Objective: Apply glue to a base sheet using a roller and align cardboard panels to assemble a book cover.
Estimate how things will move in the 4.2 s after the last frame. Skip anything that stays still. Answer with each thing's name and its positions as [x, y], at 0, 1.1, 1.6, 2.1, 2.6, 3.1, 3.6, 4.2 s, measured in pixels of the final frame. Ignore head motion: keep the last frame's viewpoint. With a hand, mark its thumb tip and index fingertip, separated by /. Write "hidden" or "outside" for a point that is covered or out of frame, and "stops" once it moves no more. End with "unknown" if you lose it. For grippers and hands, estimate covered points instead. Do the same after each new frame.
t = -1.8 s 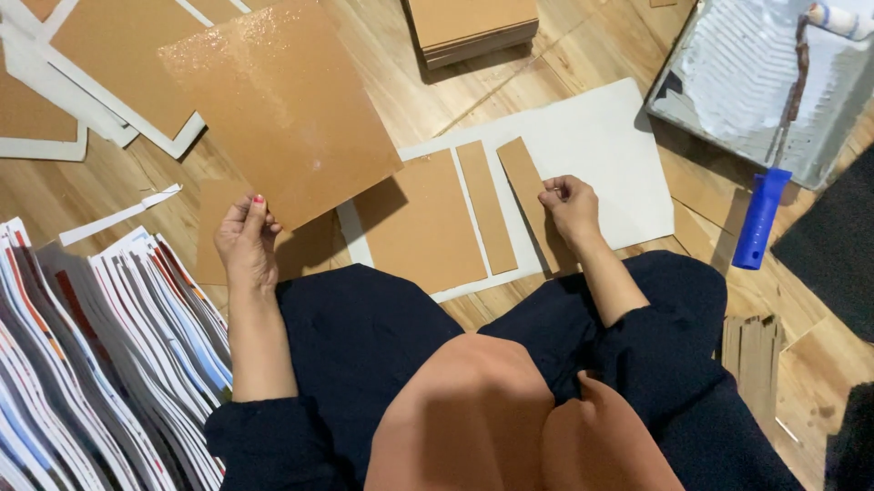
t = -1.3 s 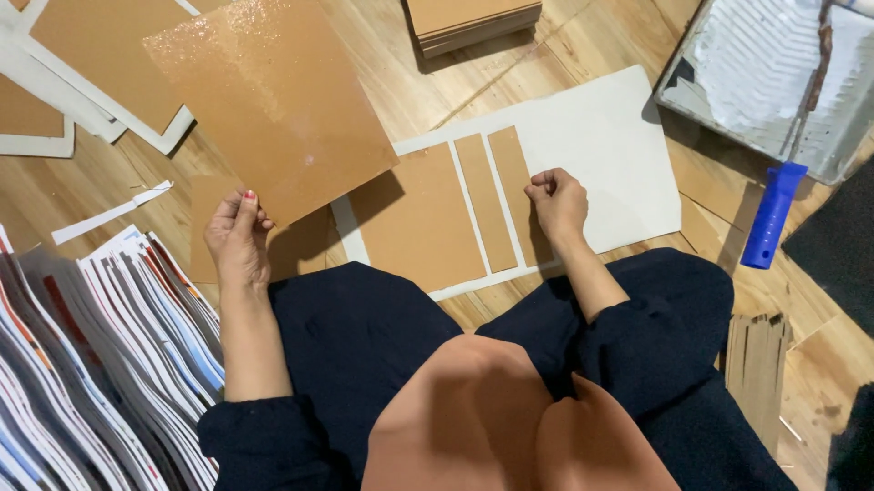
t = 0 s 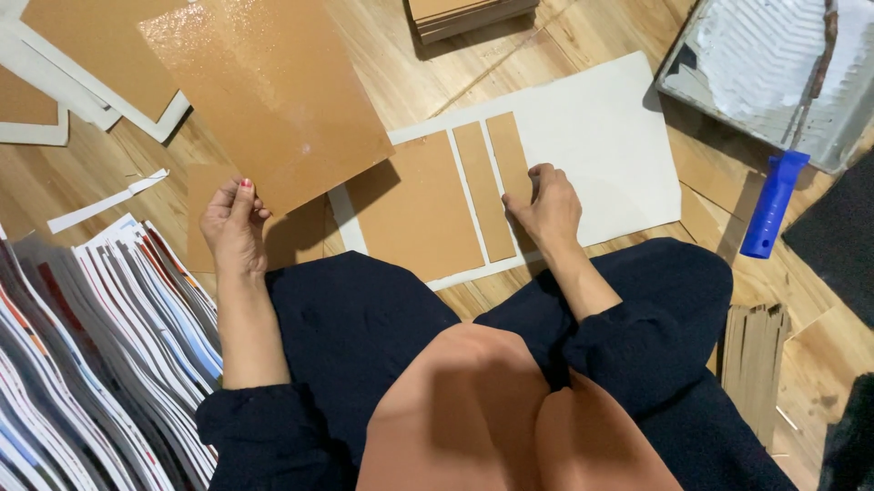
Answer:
large cardboard panel: [268, 93] [269, 91] [277, 94] [406, 131] [602, 154] [729, 181] [582, 139] [573, 165]
narrow cardboard strip: [515, 177] [517, 178] [503, 154] stops
left hand: [246, 182]/[247, 181] [246, 182]/[245, 181] [255, 184]/[251, 183] [341, 186]/[341, 182] [500, 217]/[503, 210] [601, 235]/[599, 234] [498, 161]/[508, 163] [520, 193]/[515, 194]
right hand: [508, 200]/[534, 176] [507, 201]/[533, 178] [610, 187]/[669, 137] [597, 189]/[667, 150] [594, 187]/[613, 186] [617, 209]/[621, 203] [644, 157]/[646, 146] [627, 179]/[631, 179]

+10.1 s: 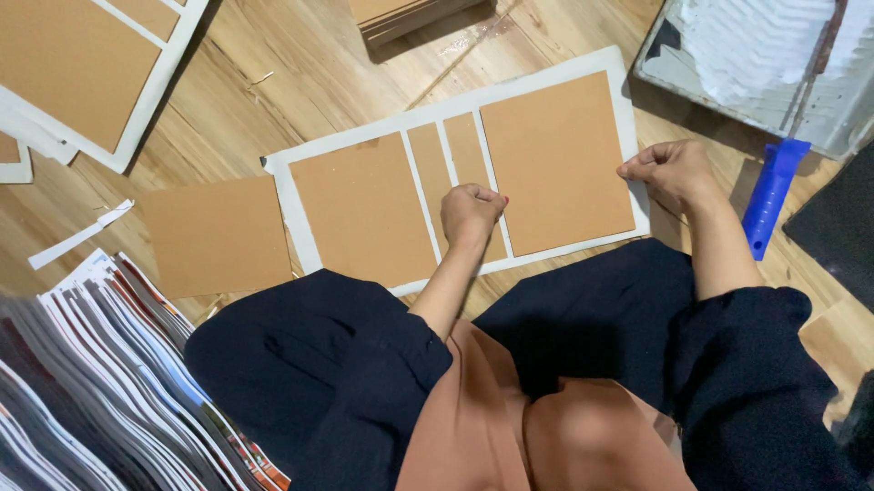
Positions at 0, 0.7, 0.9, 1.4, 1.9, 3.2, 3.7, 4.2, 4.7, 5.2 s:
left hand: [504, 198]/[501, 207] [502, 200]/[500, 207] [504, 199]/[500, 206] [501, 201]/[499, 207] [501, 199]/[499, 207] [499, 204]/[495, 202] [500, 202]/[489, 189] [507, 199]/[497, 136] [507, 200]/[497, 133] [507, 197]/[497, 128]

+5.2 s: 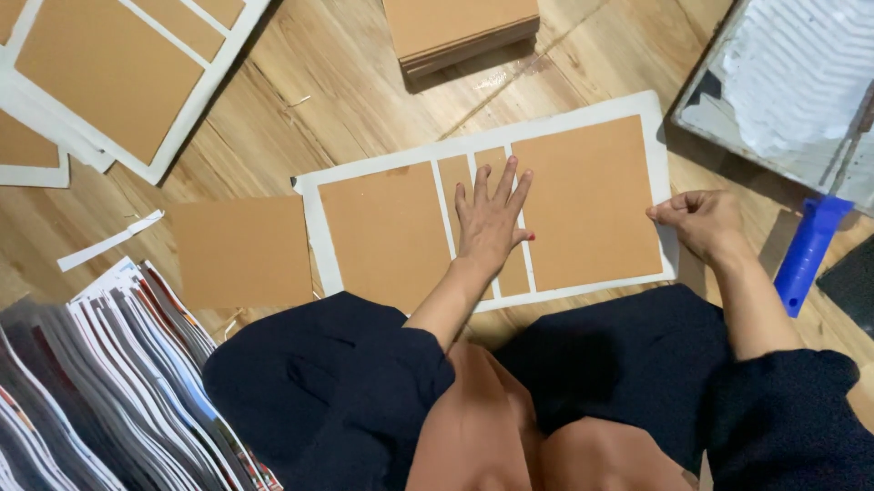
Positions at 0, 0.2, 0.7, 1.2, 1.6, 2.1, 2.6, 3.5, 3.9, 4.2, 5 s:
narrow cardboard strip: [457, 215] [457, 215] [457, 215] [457, 215] [457, 215] [457, 215] [457, 215] [457, 215] [457, 215] [457, 215] [476, 222]
left hand: [533, 239]/[528, 172] [530, 239]/[529, 175] [508, 228]/[519, 203] [560, 288]/[536, 221] [560, 285]/[529, 219] [555, 287]/[535, 222] [553, 287]/[534, 222] [554, 286]/[533, 223] [554, 287]/[533, 226] [554, 287]/[531, 224] [557, 288]/[526, 221]
right hand: [649, 210]/[658, 218] [649, 210]/[657, 215] [654, 206]/[665, 208] [665, 270]/[684, 205] [660, 273]/[664, 211] [656, 274]/[659, 212] [659, 272]/[659, 212] [659, 269]/[659, 211] [658, 272]/[659, 214] [660, 270]/[658, 215] [672, 268]/[673, 206]

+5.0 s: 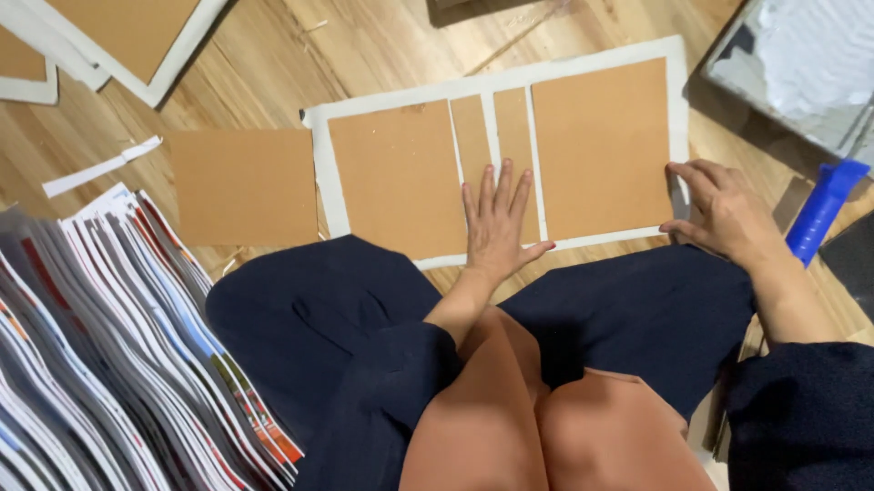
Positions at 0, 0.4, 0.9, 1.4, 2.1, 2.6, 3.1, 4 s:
left hand: [552, 245]/[528, 171] [548, 245]/[537, 168] [553, 242]/[542, 171] [555, 242]/[543, 172] [489, 244]/[494, 168] [387, 239]/[397, 192] [542, 250]/[539, 169] [562, 247]/[534, 171]
right hand: [667, 229]/[674, 166] [666, 229]/[671, 169] [666, 232]/[673, 171] [665, 230]/[673, 171] [663, 249]/[671, 171] [645, 244]/[666, 173] [630, 233]/[664, 158] [617, 247]/[652, 173]

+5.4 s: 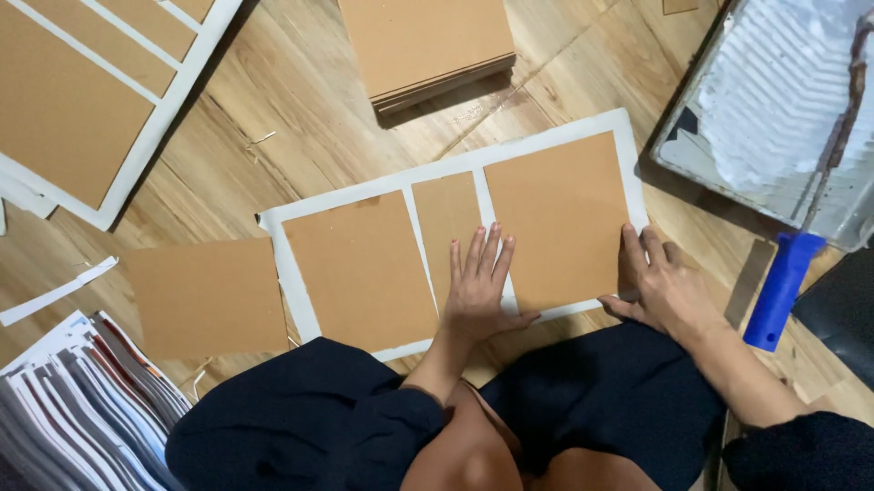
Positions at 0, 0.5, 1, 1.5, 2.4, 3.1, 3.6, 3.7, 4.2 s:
left hand: [546, 312]/[511, 240] [542, 316]/[510, 239] [535, 318]/[508, 240] [537, 313]/[509, 237] [527, 299]/[509, 218] stops
right hand: [604, 300]/[630, 226] [602, 299]/[629, 227] [602, 298]/[625, 226] [611, 295]/[630, 224] [635, 274]/[633, 214] [639, 271]/[634, 218] [635, 275]/[634, 234] stops

